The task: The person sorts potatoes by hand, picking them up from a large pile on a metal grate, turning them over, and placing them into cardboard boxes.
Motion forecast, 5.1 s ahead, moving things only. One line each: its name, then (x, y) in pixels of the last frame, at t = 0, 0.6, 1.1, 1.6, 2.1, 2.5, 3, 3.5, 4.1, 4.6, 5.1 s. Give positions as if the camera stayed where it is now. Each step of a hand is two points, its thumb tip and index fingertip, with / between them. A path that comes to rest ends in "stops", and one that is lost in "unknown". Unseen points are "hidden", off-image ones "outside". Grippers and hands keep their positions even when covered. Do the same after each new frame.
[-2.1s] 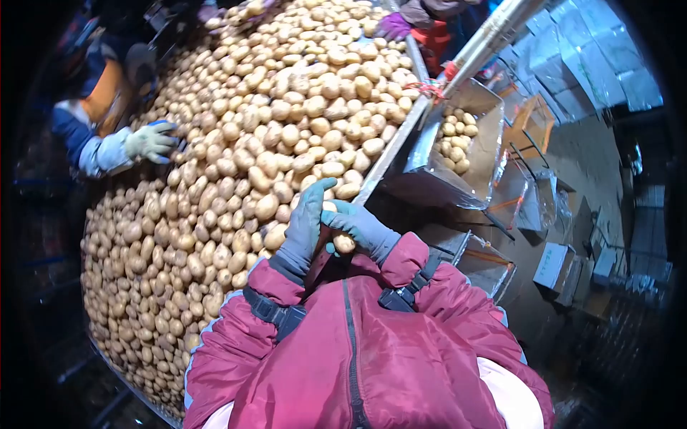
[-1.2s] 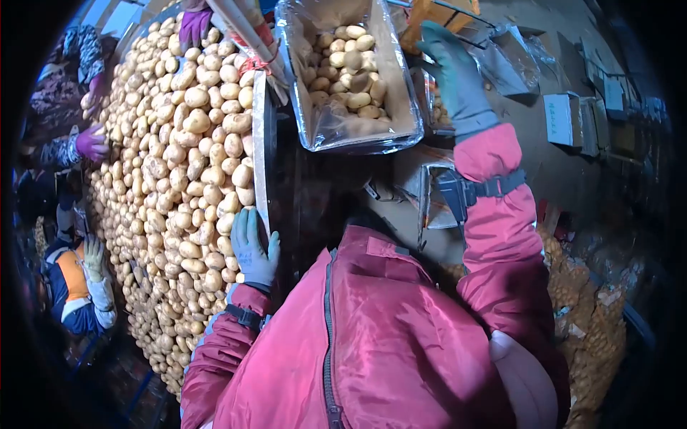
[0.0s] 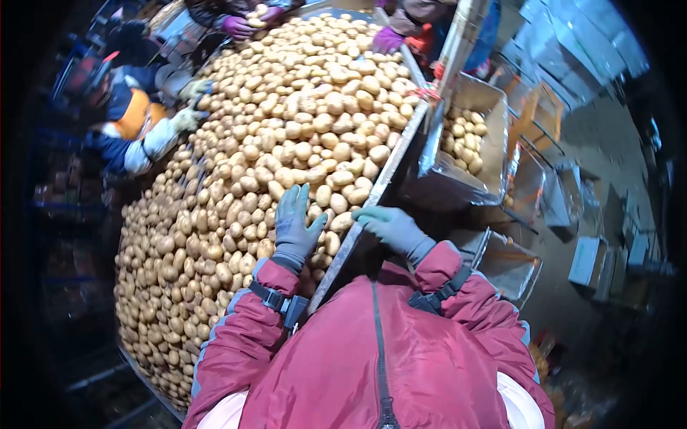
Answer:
oval yellow potato: hidden hidden hidden (365, 82) (326, 100) (308, 153) (310, 172) (337, 158) (325, 161) (304, 183) (316, 199)
left hand: (324, 217)/(305, 186) (286, 181)/(269, 181) (290, 114)/(276, 113) (273, 118)/(268, 115) (268, 133)/(269, 127) (319, 153)/(305, 148) (238, 154)/(227, 154) (222, 164)/(210, 163) (203, 200)/(190, 201) (243, 174)/(224, 168) (176, 233)/(164, 237)
right hand: (363, 223)/(356, 219) (309, 200)/(300, 193) (301, 140)/(293, 123) (362, 86)/(367, 76) (332, 87)/(313, 101) (305, 135)/(292, 153) (303, 155)/(296, 175) (324, 146)/(315, 154) (309, 148)/(304, 159) (289, 169)/(283, 181) (299, 185)/(299, 195)

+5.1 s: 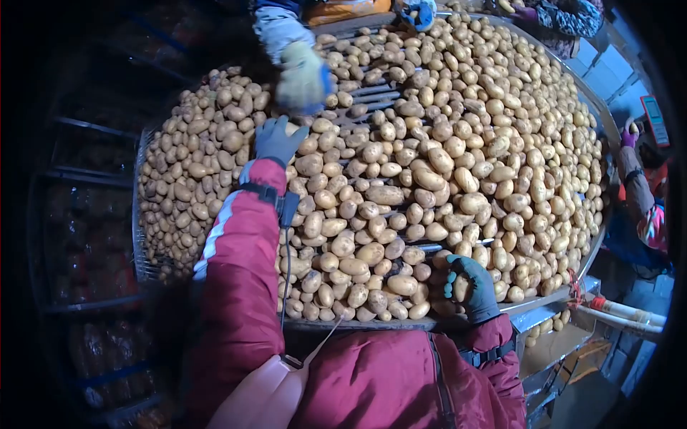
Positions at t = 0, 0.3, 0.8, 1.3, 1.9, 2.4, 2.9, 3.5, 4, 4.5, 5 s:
oval yellow potato: (460, 287) (452, 284) (464, 295) (498, 347) hidden hidden hidden hidden hidden hidden hidden
large oblong potato: hidden (341, 158) (408, 243) (449, 292) (468, 303) (492, 317) (533, 393) hidden hidden hidden hidden
left hand: (305, 134)/(287, 120) (358, 161)/(343, 140) (401, 236)/(428, 215) (462, 283)/(474, 277) (476, 308)/(489, 294) (480, 288)/(488, 278) (436, 248)/(446, 229) (531, 214)/(535, 194) (500, 256)/(509, 239) (493, 217)/(501, 214) (503, 221)/(498, 211)
right hand: (465, 264)/(451, 261) (456, 261)/(441, 258) (471, 276)/(454, 270) (519, 331)/(498, 332) (515, 340)/(504, 327) (509, 307)/(492, 301) (541, 396)/(543, 389) (516, 303)/(506, 296) (546, 195)/(548, 185) (545, 210)/(545, 200) (552, 219)/(553, 207)

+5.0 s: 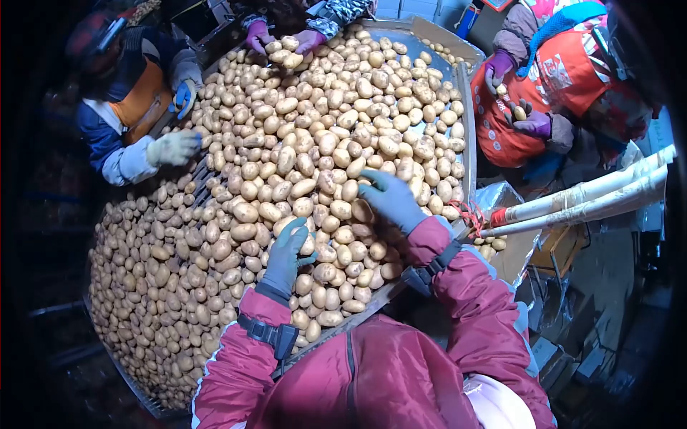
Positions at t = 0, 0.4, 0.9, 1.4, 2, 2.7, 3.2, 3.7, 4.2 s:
oval yellow potato: hidden hidden hidden (279, 202) (286, 224) (356, 268) (469, 281) hidden hidden
left hand: (302, 231)/(303, 221) (323, 233)/(326, 218) (269, 216)/(243, 199) (283, 270)/(269, 248) (225, 266)/(215, 257) (269, 246)/(267, 231) (241, 268)/(241, 256) (286, 332)/(283, 313) (210, 327)/(193, 313)
right hand: (361, 189)/(363, 173) (328, 218)/(324, 207) (376, 183)/(374, 169) (270, 205)/(272, 185) (282, 210)/(274, 210) (354, 233)/(331, 260) (472, 258)/(459, 258) (333, 328)/(327, 323) (285, 332)/(283, 327)

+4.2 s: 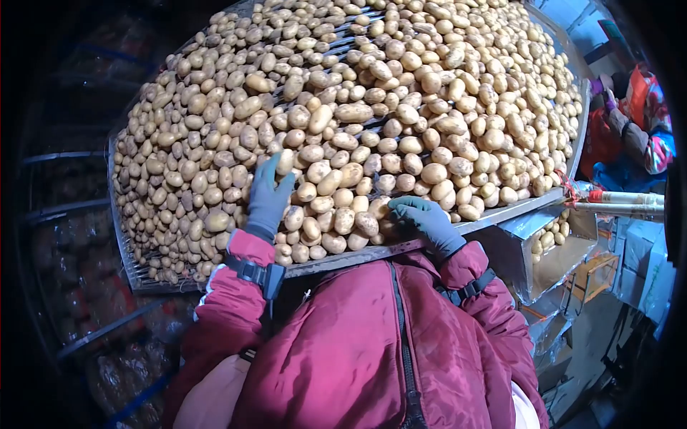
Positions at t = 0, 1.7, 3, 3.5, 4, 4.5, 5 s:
oval yellow potato: (284, 162) (372, 208) hidden hidden hidden hidden hidden
oblong pale potato: hidden (334, 156) (368, 164) (348, 168) (327, 247) (403, 211) (479, 173)
left hand: (292, 177)/(279, 154) (343, 181)/(352, 182) (367, 174)/(371, 152) (340, 164)/(357, 162) (264, 225)/(252, 209) (331, 172)/(308, 152) (357, 125)/(345, 104)
right hand: (400, 208)/(392, 205) (369, 192)/(359, 181) (561, 230)/(556, 221) (369, 186)/(357, 178) (321, 247)/(310, 239) (341, 226)/(329, 207) (477, 156)/(468, 139)

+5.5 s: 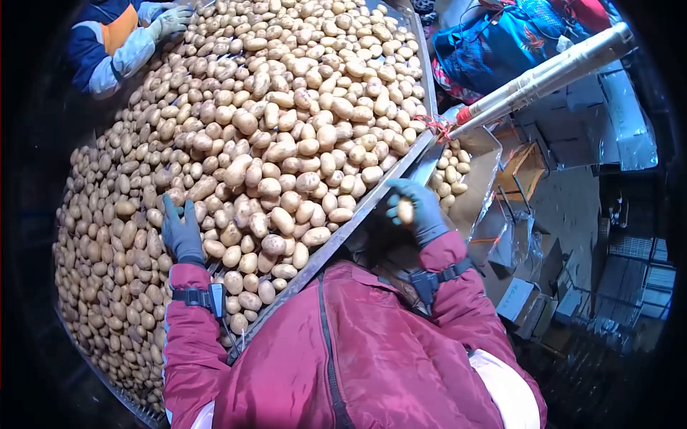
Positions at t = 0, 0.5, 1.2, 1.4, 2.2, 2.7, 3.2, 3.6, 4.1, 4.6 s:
blemished oval potato: hidden hidden hidden hidden (322, 240) (343, 221) (346, 229) (359, 237) (349, 234) (345, 250)
long curved potato: (237, 169) (235, 170) (203, 175) (203, 175) (213, 165) (225, 172) (239, 193) stops
speckled yellow potato: hidden hidden hidden hidden hidden hidden hidden hidden (327, 214) (315, 231)
left hand: (191, 203)/(169, 194) (233, 178)/(219, 160) (189, 188)/(176, 175) (241, 221)/(234, 196) (223, 182)/(209, 167) (213, 170)/(223, 160) (242, 192)/(238, 176) (312, 191)/(311, 173) (334, 228)/(330, 197) (325, 251)/(319, 218)
right hand: (404, 183)/(390, 183) (404, 174)/(395, 169) (301, 207)/(291, 208) (296, 212)/(288, 215) (314, 220)/(304, 233) (339, 191)/(321, 205) (336, 201)/(324, 220) (354, 212)/(338, 228) (345, 207)/(327, 207) (336, 230)/(315, 220)

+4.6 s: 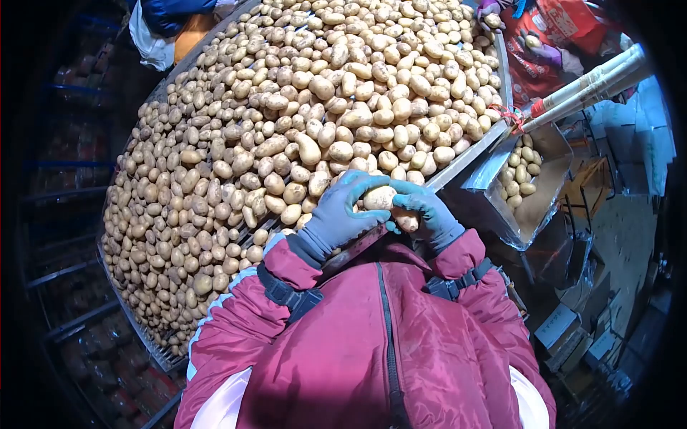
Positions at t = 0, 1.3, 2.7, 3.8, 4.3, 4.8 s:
blemished oval potato: (406, 220) (463, 232) (476, 262) (497, 283) (418, 219) (396, 210)
speckled yellow potato: (379, 198) (400, 160) stops
left hand: (385, 217)/(385, 182) (343, 222)/(343, 195) (340, 209)/(336, 185) (338, 208)/(335, 185) (411, 240)/(415, 221) (387, 231)/(391, 215)
right hand: (400, 196)/(381, 185) (480, 208)/(451, 208) (486, 244)/(465, 248) (506, 269)/(491, 267) (428, 195)/(407, 193) (411, 190)/(391, 189)

